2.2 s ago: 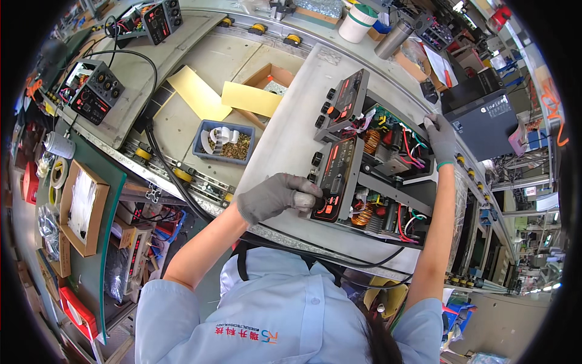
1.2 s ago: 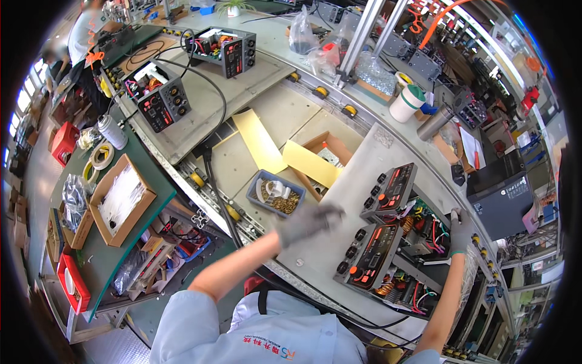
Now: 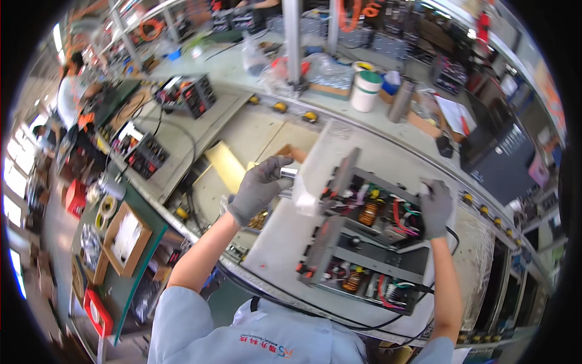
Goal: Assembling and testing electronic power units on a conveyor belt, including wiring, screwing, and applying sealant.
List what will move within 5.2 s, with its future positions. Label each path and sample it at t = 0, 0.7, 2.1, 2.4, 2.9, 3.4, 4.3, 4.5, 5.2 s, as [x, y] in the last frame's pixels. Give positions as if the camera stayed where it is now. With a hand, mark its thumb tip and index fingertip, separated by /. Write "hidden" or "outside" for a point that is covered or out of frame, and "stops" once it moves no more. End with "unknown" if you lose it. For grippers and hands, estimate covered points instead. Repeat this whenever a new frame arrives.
strip of white barcode labels: [298, 189] [451, 202] [408, 200] [410, 200] [407, 200] [406, 200] [429, 203] [421, 220] [416, 243]
left hand: [289, 183]/[291, 167] [445, 189]/[441, 185] [390, 201]/[397, 179] [389, 201]/[395, 179] [390, 201]/[394, 178] [390, 201]/[395, 178] [414, 210]/[409, 193] [407, 227]/[404, 217] [408, 244]/[402, 240]
right hand: [425, 190]/[428, 182] [455, 193]/[455, 182] [403, 190]/[397, 190] [404, 188]/[401, 189] [401, 188]/[398, 189] [402, 188]/[397, 187] [428, 196]/[429, 191] [423, 218]/[426, 211] [418, 236]/[414, 233]

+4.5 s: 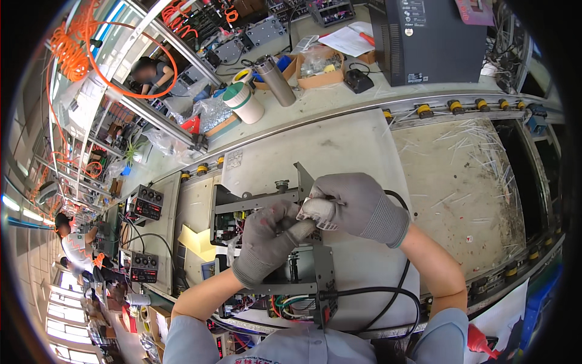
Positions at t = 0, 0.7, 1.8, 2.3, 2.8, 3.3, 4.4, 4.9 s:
open grey power unit: [259, 211] [259, 211] [259, 211] [259, 211] [259, 211] [259, 211] [259, 211] [279, 212]
strip of white barcode labels: [316, 215] [321, 237] [323, 266] [320, 267] [322, 268] [302, 269] [206, 270] [206, 270]
left hand: [309, 230]/[300, 221] [312, 252]/[306, 249] [314, 292]/[301, 247] [314, 292]/[301, 248] [315, 291]/[304, 248] [264, 276]/[271, 261] [189, 244]/[186, 230] [231, 203]/[235, 195]
right hand: [311, 215]/[316, 200] [314, 239]/[315, 234] [318, 262]/[320, 260] [317, 265]/[319, 259] [319, 265]/[321, 258] [257, 275]/[264, 255] outside [474, 322]/[493, 326]

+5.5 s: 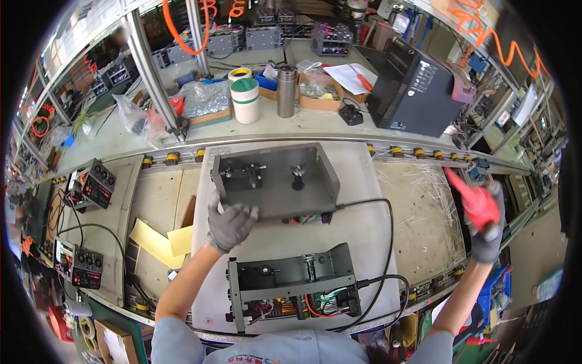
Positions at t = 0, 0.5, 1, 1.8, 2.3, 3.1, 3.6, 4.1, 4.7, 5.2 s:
open grey power unit: [276, 185] [283, 202] [283, 207] [281, 202] [276, 213] [274, 214] [275, 214] [276, 216] [269, 215] [269, 215]
red squeeze bottle of sealant: [476, 202] [316, 135] [248, 159] [261, 153] [378, 203] [352, 215] [345, 215] [339, 186] [261, 197] [247, 202]
left hand: [249, 213]/[254, 212] [250, 237]/[256, 235] [251, 237]/[256, 237] [250, 219]/[252, 216] [260, 215]/[266, 198] [306, 244]/[307, 236] [300, 247]/[308, 235] [232, 256]/[213, 224] [233, 249]/[219, 225] [238, 250]/[219, 225]
right hand: [493, 231]/[483, 179] [298, 136]/[310, 93] [228, 163]/[228, 135] [243, 169]/[240, 132] [363, 219]/[394, 184] [337, 227]/[357, 198] [330, 226]/[341, 204] [314, 203]/[331, 163] [219, 223]/[208, 199] [213, 227]/[201, 207]

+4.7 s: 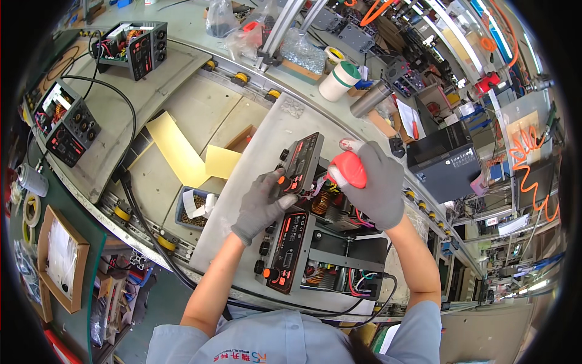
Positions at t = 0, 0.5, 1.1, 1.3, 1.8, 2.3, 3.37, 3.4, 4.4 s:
open grey power unit: [326, 187] [324, 186] [344, 199] [332, 198] [325, 193] [331, 196] [326, 180] stops
red squeeze bottle of sealant: [348, 170] [328, 166] [430, 202] [435, 230] [422, 236] [418, 233] [334, 202] [334, 202] [438, 231]
left hand: [295, 200]/[280, 170] [297, 203]/[280, 169] [325, 199]/[331, 149] [314, 182]/[324, 156] [309, 175]/[314, 159] [312, 178]/[322, 157] [282, 199]/[267, 170] [282, 200]/[267, 170] [320, 160]/[336, 146]
right hand: [332, 172]/[346, 147] [317, 171]/[324, 147] [433, 201]/[456, 185] [444, 235]/[457, 220] [431, 242]/[440, 224] [419, 240]/[438, 223] [326, 206]/[333, 189] [325, 206]/[332, 191] [458, 241]/[454, 224]

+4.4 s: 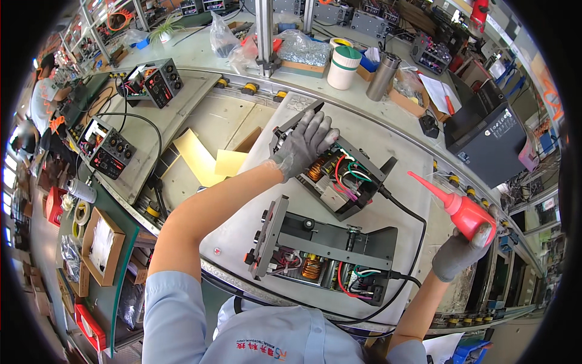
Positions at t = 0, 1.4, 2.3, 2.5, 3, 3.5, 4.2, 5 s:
open grey power unit: [334, 167] [328, 149] [340, 140] [341, 131] [339, 132] [343, 131] [348, 135] [343, 131]
red squeeze bottle of sealant: [467, 216] [334, 125] [370, 135] [355, 140] [347, 133] [359, 140] [328, 149] [344, 141]
left hand: [323, 148]/[334, 130] [292, 165]/[276, 132] [298, 139]/[282, 147] [300, 126]/[287, 141] [301, 126]/[288, 141] [296, 121]/[286, 131] [291, 129]/[286, 144] [298, 120]/[290, 131]
right hand: [492, 226]/[491, 204] [328, 130]/[345, 105] [367, 142]/[397, 113] [348, 151]/[372, 123] [342, 140]/[361, 115] [350, 151]/[376, 128] [324, 164]/[333, 137] [335, 151]/[356, 123]

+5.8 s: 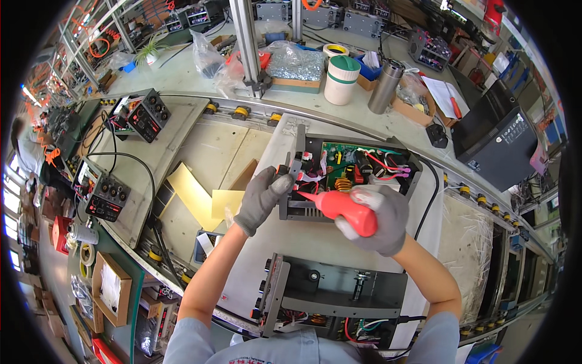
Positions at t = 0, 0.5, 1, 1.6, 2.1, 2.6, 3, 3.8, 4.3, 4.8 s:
open grey power unit: [347, 177] [348, 178] [349, 179] [337, 196] stops
red squeeze bottle of sealant: [346, 210] [324, 199] [334, 210] [464, 249] [465, 359] outside outside outside hidden hidden
pair of black power cords: [220, 317] [220, 317] [220, 317] [220, 317] [220, 317] [220, 317] [220, 317] [226, 314] [198, 298] [192, 228]
left hand: [290, 179]/[284, 183] [291, 181]/[285, 184] [291, 182]/[285, 184] [285, 211]/[280, 197] [221, 236]/[211, 222] [261, 338]/[259, 324] [268, 327]/[271, 321] [213, 316]/[214, 306] [203, 334]/[195, 327] [194, 251]/[189, 240]
right hand: [341, 217]/[356, 193] [323, 209]/[332, 188] [331, 215]/[346, 191] [487, 252]/[487, 217] [462, 357]/[472, 352] [435, 359]/[442, 363] [439, 359]/[445, 363] [345, 362]/outside [165, 302]/[161, 299] [468, 67]/[459, 51]

